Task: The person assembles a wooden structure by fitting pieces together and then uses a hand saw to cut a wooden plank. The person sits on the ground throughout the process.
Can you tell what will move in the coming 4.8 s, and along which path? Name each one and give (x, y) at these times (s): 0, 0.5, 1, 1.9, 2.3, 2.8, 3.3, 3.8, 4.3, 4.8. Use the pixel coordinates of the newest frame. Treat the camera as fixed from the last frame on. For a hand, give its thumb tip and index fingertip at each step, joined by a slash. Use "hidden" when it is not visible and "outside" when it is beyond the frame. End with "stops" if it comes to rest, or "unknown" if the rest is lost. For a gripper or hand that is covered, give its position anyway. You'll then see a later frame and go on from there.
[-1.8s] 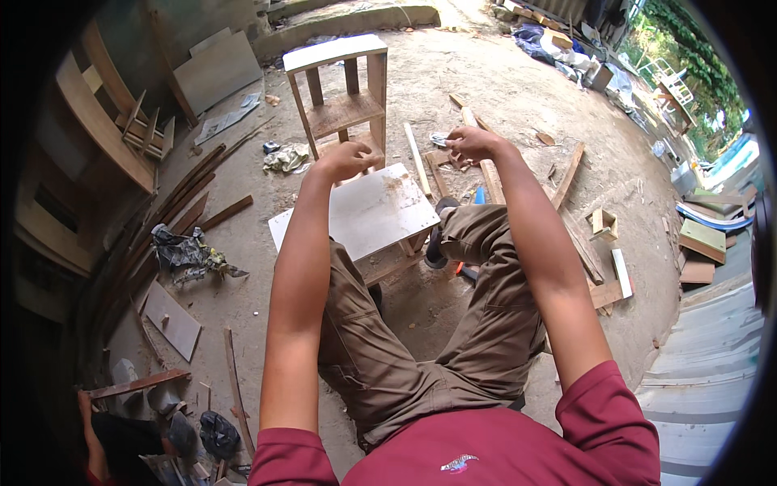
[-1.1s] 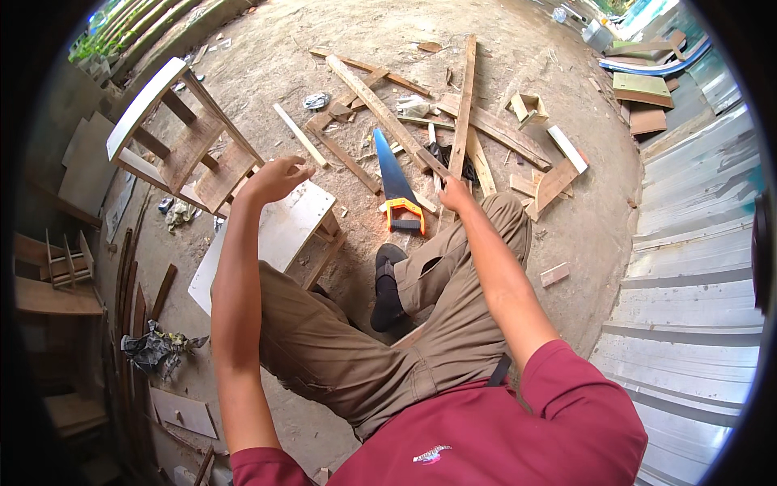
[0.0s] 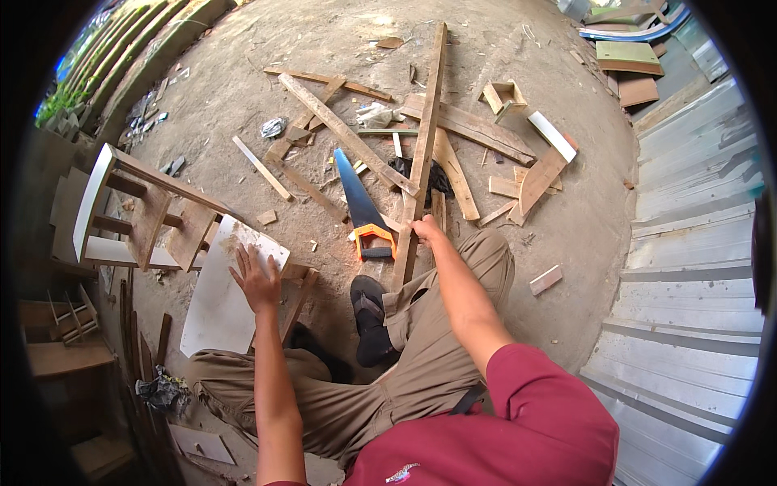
thick wooden plank: (347, 134) (347, 134) (321, 114) (307, 108) (282, 245) (166, 381) (237, 373) (230, 331) (237, 305) (236, 304)
left hand: (270, 260)/(249, 246) (272, 261)/(252, 246) (274, 266)/(254, 248) (271, 264)/(254, 248) (275, 290)/(291, 299) (201, 361)/(202, 339) (224, 363)/(230, 350) (230, 337)/(237, 337) (254, 301)/(227, 291) (263, 299)/(231, 290)
right hand: (405, 220)/(412, 221) (407, 202)/(414, 185) (369, 170)/(370, 153) (337, 149)/(344, 141) (360, 265)/(346, 264) (335, 345)/(309, 317) (331, 286)/(328, 253) (337, 280)/(333, 247) (354, 237)/(364, 222) (376, 258)/(376, 244)

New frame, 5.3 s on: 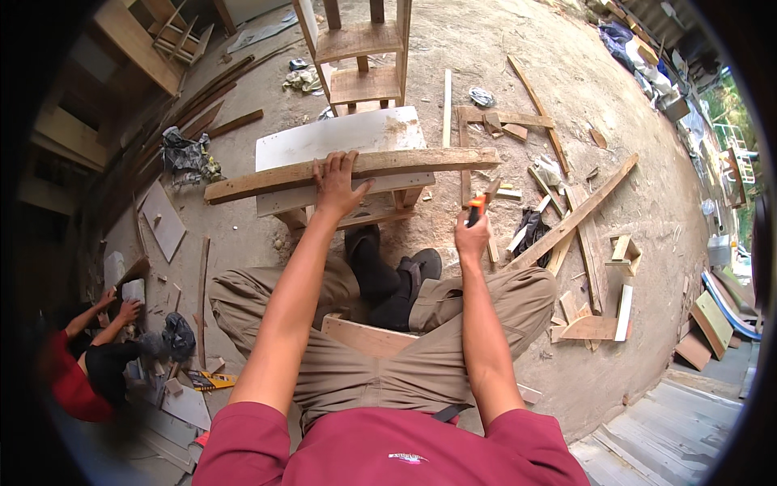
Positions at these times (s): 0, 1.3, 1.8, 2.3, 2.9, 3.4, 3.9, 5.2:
thick wooden plank: (352, 165) (322, 201) (295, 172) (282, 163) (290, 166) (278, 162) (279, 163) (285, 162)
hand saw with orange handle: (478, 204) (424, 230) (408, 235) (405, 235) (394, 240) (386, 232) (390, 234) (382, 237)
left hand: (372, 183)/(355, 153) (380, 272)/(390, 246) (330, 198)/(323, 174) (313, 170)/(307, 161) (306, 181)/(307, 164) (310, 181)/(302, 155) (311, 180)/(301, 157) (305, 175)/(292, 163)
right hand: (464, 215)/(476, 221) (502, 265)/(491, 281) (496, 263)/(486, 283) (475, 246)/(468, 260) (471, 247)/(465, 260) (469, 245)/(461, 258) (465, 247)/(454, 257) (453, 260)/(438, 270)

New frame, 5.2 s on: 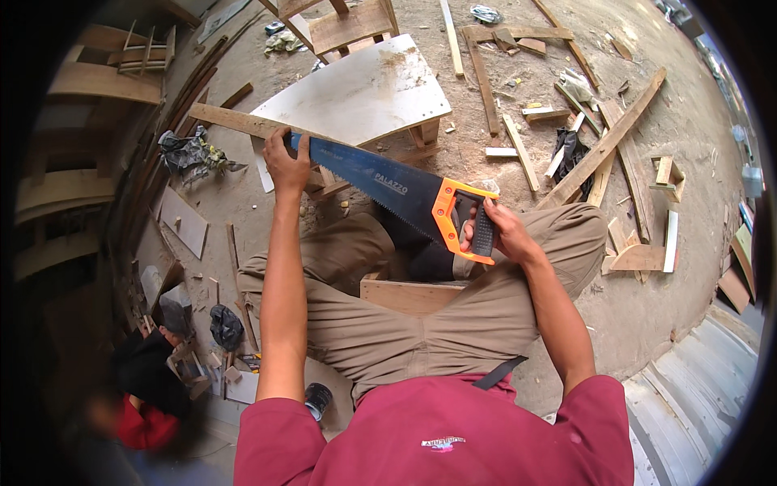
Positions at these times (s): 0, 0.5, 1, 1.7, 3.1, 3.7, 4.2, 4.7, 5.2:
thick wooden plank: (279, 130) (283, 128) (278, 126) (284, 135) (288, 143) (291, 140) stops
hand saw with orange handle: (398, 192) (395, 185) (399, 181) (415, 170) (419, 163) stops
right hand: (488, 199)/(473, 212) (488, 200)/(478, 213) (485, 201)/(477, 212) (511, 176)/(499, 178) (510, 159)/(506, 166) stops

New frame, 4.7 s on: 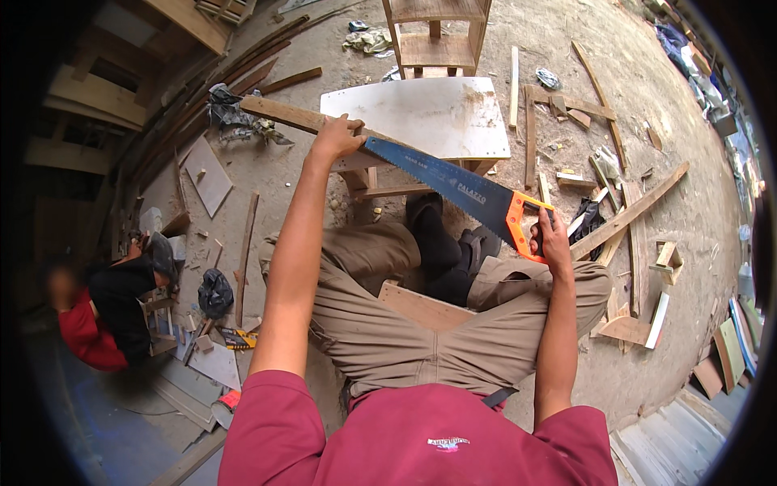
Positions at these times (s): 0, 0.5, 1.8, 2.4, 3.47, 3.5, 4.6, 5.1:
thick wooden plank: (362, 135) (363, 134) (378, 145) (402, 145) (382, 116) (387, 115) (388, 141) (392, 150)
hand saw with orange handle: (466, 192) (466, 193) (550, 145) (582, 152) (508, 154) (509, 156) (489, 177) (504, 182)
left hand: (365, 139)/(361, 123) (365, 138)/(362, 123) (375, 156)/(367, 133) (416, 155)/(393, 133) (338, 102)/(348, 113) (340, 105)/(351, 115) (368, 150)/(339, 126) (362, 155)/(344, 127)
right hand: (541, 210)/(537, 212) (542, 209)/(537, 214) (587, 209)/(574, 206) (602, 221)/(588, 214) (581, 213)/(563, 207) (581, 212)/(562, 207) (572, 209)/(552, 209) (577, 188)/(562, 197)

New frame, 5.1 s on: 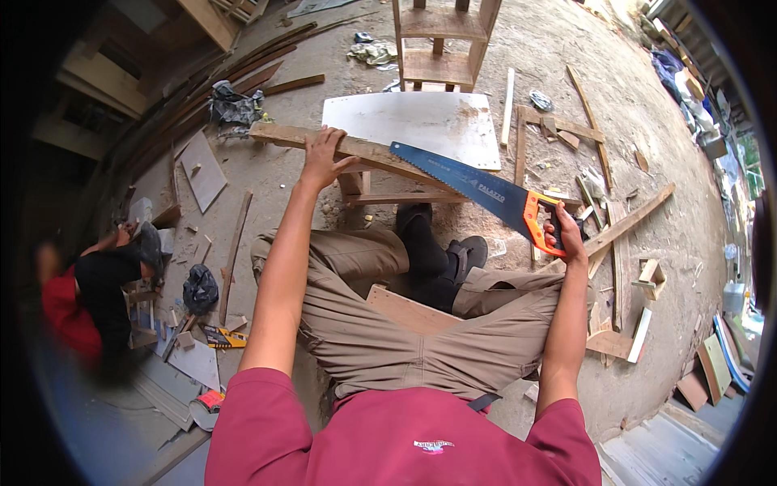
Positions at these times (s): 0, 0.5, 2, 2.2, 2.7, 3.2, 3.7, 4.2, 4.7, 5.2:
hand saw with orange handle: (492, 194) (487, 202) (502, 207) (494, 200) (496, 205) (496, 206) (495, 204) stops
left hand: (356, 161)/(342, 133) (354, 163)/(342, 136) (346, 161)/(336, 135) (348, 163)/(337, 136) (354, 165)/(341, 136) (397, 170)/(392, 153) (397, 170)/(394, 153) (393, 165)/(392, 154) stops
right hand: (561, 201)/(547, 210) (564, 200)/(550, 211) (570, 215)/(559, 225) (565, 208)/(556, 220) stops

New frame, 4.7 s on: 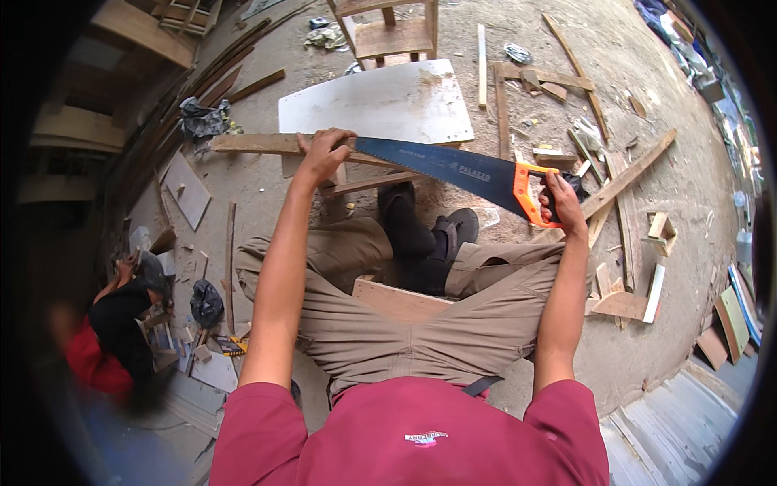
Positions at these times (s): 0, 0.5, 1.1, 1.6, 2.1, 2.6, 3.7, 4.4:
thick wooden plank: (347, 148) (347, 149) (347, 149) (347, 150) (347, 150) (347, 150) (363, 146) (356, 151)
hand saw with orange handle: (471, 174) (473, 172) (472, 171) (471, 172) (471, 171) (470, 171) (506, 116) (439, 180)
left hand: (349, 149)/(354, 139) (353, 153)/(358, 140) (356, 149)/(358, 141) (357, 150)/(358, 141) (358, 147)/(359, 140) (358, 148)/(358, 141) (361, 165)/(350, 130) (339, 168)/(323, 147)
right hand: (550, 171)/(543, 185) (552, 167)/(546, 183) (551, 168)/(546, 183) (551, 168)/(545, 183) (551, 168)/(546, 182) (551, 168)/(546, 182) (576, 171)/(559, 173) (506, 243)/(488, 252)

